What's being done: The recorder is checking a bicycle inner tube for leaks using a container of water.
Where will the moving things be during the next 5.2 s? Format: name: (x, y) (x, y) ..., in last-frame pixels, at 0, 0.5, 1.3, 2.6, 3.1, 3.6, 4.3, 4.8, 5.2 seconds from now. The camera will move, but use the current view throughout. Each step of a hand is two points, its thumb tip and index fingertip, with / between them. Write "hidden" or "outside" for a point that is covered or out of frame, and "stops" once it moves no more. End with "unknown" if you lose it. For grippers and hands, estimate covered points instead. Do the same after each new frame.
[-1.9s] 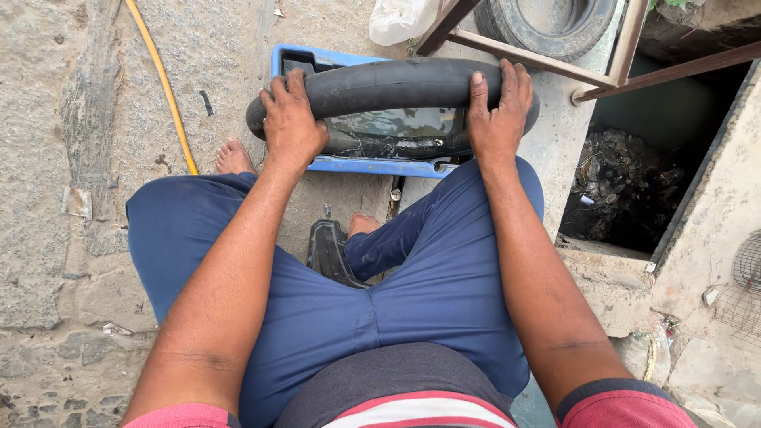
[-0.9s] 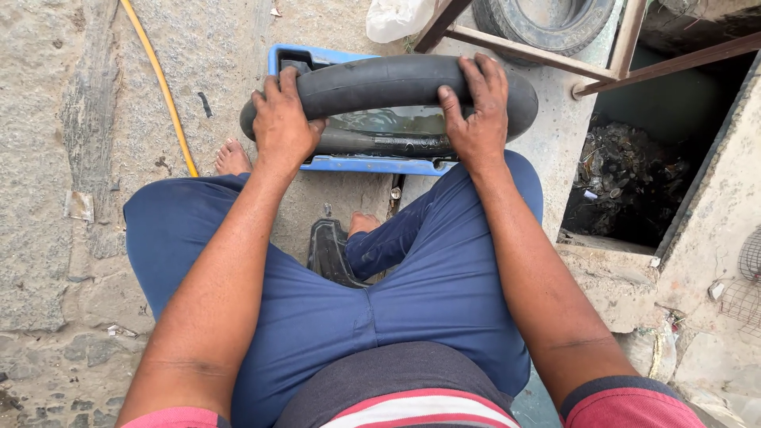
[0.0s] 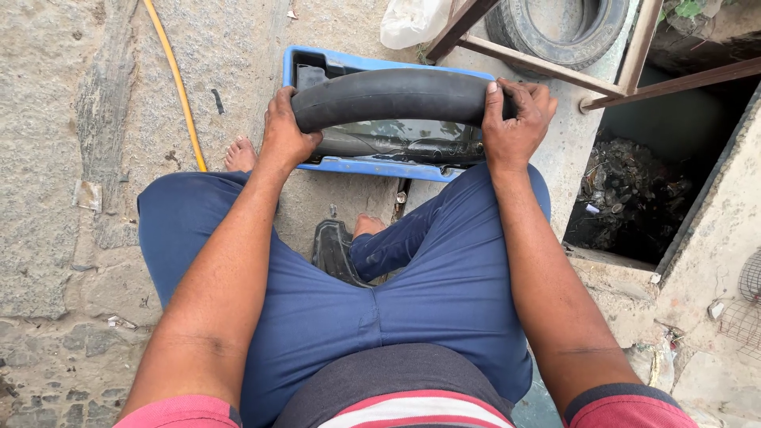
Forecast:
black rubber inner tube: (398, 100) (404, 102) (399, 97) (406, 102) (410, 96) (410, 105) (419, 105) (423, 101) (427, 101)
left hand: (317, 134)/(291, 87) (310, 138)/(276, 84) (320, 147)/(287, 99) (312, 145)/(272, 90) (316, 138)/(296, 92) (292, 148)/(272, 113) (325, 142)/(311, 95) (305, 147)/(281, 108) (346, 137)/(329, 84)
right hand: (493, 86)/(498, 84) (473, 91)/(483, 87) (512, 83)/(517, 89) (452, 99)/(488, 85) (498, 80)/(518, 70) (443, 112)/(467, 81) (504, 75)/(528, 69) (463, 87)/(484, 67) (470, 87)/(496, 66)

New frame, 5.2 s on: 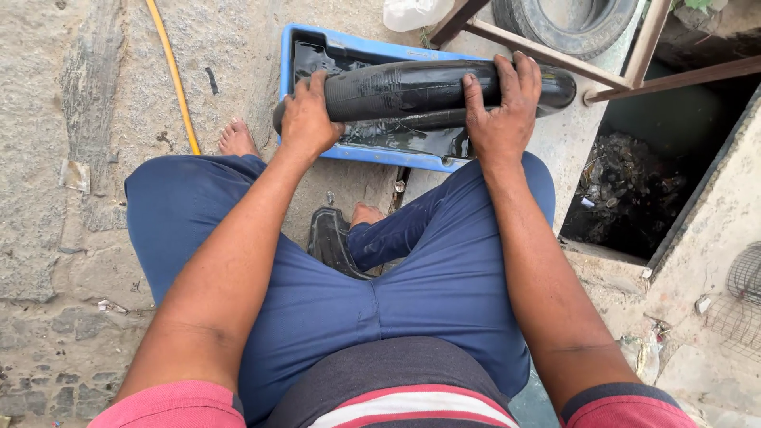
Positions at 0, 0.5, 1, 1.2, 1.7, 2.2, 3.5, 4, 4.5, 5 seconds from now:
left hand: (339, 129)/(321, 73) (313, 142)/(291, 93) (343, 136)/(317, 68) (338, 133)/(315, 72) (304, 142)/(273, 96) (341, 126)/(322, 74) (334, 118)/(340, 74) (323, 127)/(324, 81) (309, 137)/(291, 95) (339, 116)/(332, 64)
right hand: (466, 79)/(494, 58) (474, 74)/(510, 47) (470, 75)/(500, 53) (471, 75)/(501, 50) (457, 79)/(490, 52) (452, 84)/(486, 57) (459, 74)/(489, 56) (471, 69)/(495, 55) (438, 87)/(472, 54) (440, 78)/(476, 44)

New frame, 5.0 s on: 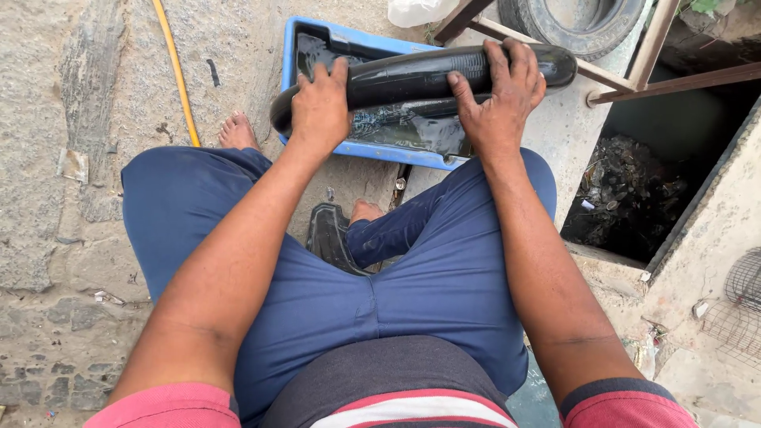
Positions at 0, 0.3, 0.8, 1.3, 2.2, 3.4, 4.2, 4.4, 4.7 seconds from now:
black rubber inner tube: (423, 80) (427, 67) (427, 81) (424, 76) (438, 68) (436, 73) (424, 71) stops
left hand: (343, 115)/(338, 61) (325, 120)/(314, 69) (304, 137)/(281, 93) (346, 116)/(323, 63) (355, 122)/(331, 55) (329, 126)/(313, 66) (335, 114)/(328, 44) (337, 110)/(329, 44) (342, 113)/(336, 49)
right hand: (448, 79)/(484, 46) (480, 60)/(513, 32) (436, 91)/(459, 62) (456, 78)/(491, 41) (450, 80)/(485, 40) (510, 65)/(517, 50) (531, 56)/(548, 44) (525, 58)/(546, 45) (523, 56)/(546, 46)

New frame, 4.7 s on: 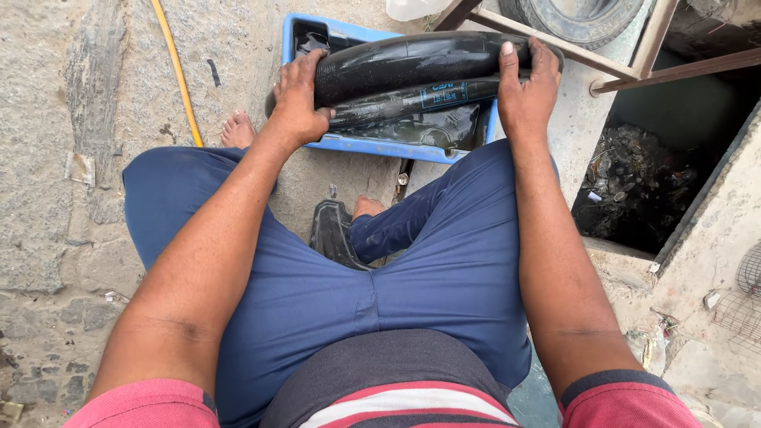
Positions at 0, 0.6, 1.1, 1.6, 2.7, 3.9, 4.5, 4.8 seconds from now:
left hand: (330, 112)/(321, 48) (330, 115)/(322, 51) (330, 114)/(322, 51) (329, 114)/(322, 52) (313, 119)/(284, 70) (307, 117)/(274, 64) stops

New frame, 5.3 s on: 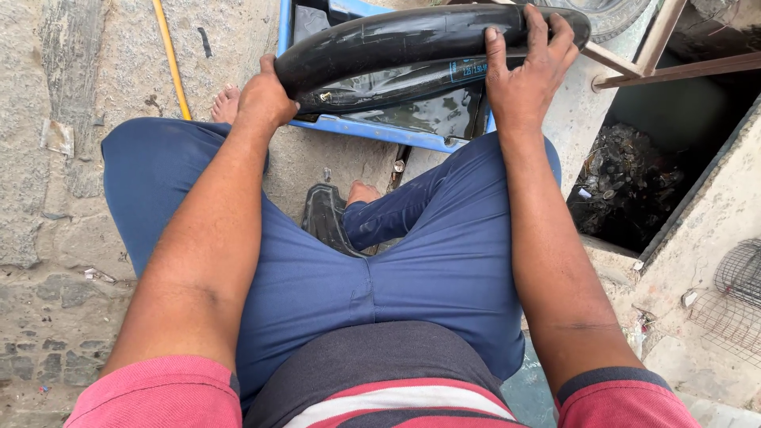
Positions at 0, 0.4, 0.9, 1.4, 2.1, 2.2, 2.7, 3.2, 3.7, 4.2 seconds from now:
black rubber inner tube: (422, 45) (437, 43) (438, 40) (448, 41) (437, 30) (435, 33) (416, 44) (418, 31) (396, 58) (413, 55)
left hand: (291, 106)/(267, 56) (329, 87)/(299, 26) (310, 100)/(286, 54) (330, 83)/(307, 34) (313, 92)/(298, 41) (304, 91)/(290, 42) (356, 85)/(339, 17) (309, 97)/(287, 42) (320, 106)/(299, 36) (341, 113)/(326, 56)
right hand: (491, 32)/(530, 6) (483, 35)/(523, 13) (496, 26)/outside (458, 38)/(492, 4) (496, 19)/outside (485, 16)/outside (463, 30)/(483, 11) (479, 12)/outside (454, 40)/(479, 20) (486, 31)/(519, 2)

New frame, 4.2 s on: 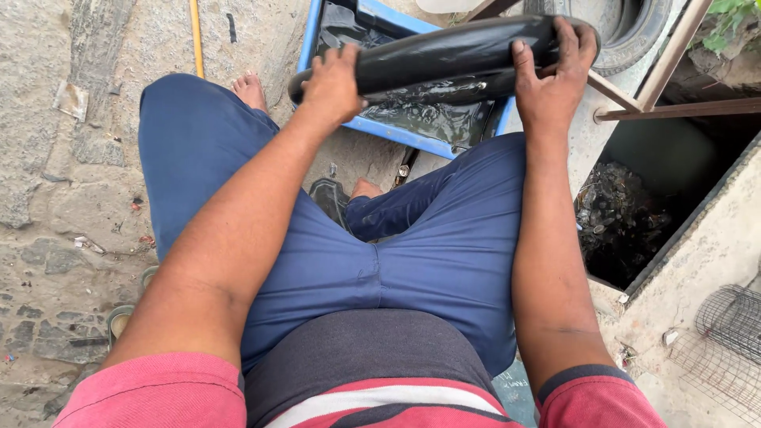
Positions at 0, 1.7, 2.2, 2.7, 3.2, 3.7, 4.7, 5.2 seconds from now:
black rubber inner tube: (442, 59) (425, 36) (404, 33) (422, 42) (423, 44) (435, 49) (441, 41) (437, 47)
left hand: (362, 106)/(356, 48) (342, 57)/(330, 2) (336, 41)/(324, 7) (354, 48)/outside (325, 60)/(323, 31) (328, 67)/(338, 34) (315, 72)/(327, 31) (329, 80)/(312, 24)
right hand: (517, 46)/(551, 24) (507, 38)/(552, 10) (550, 35)/(557, 48) (570, 52)/(584, 56) (562, 33)/(567, 40) (545, 34)/(567, 17) (536, 21)/(571, 6) (494, 31)/(532, 13)

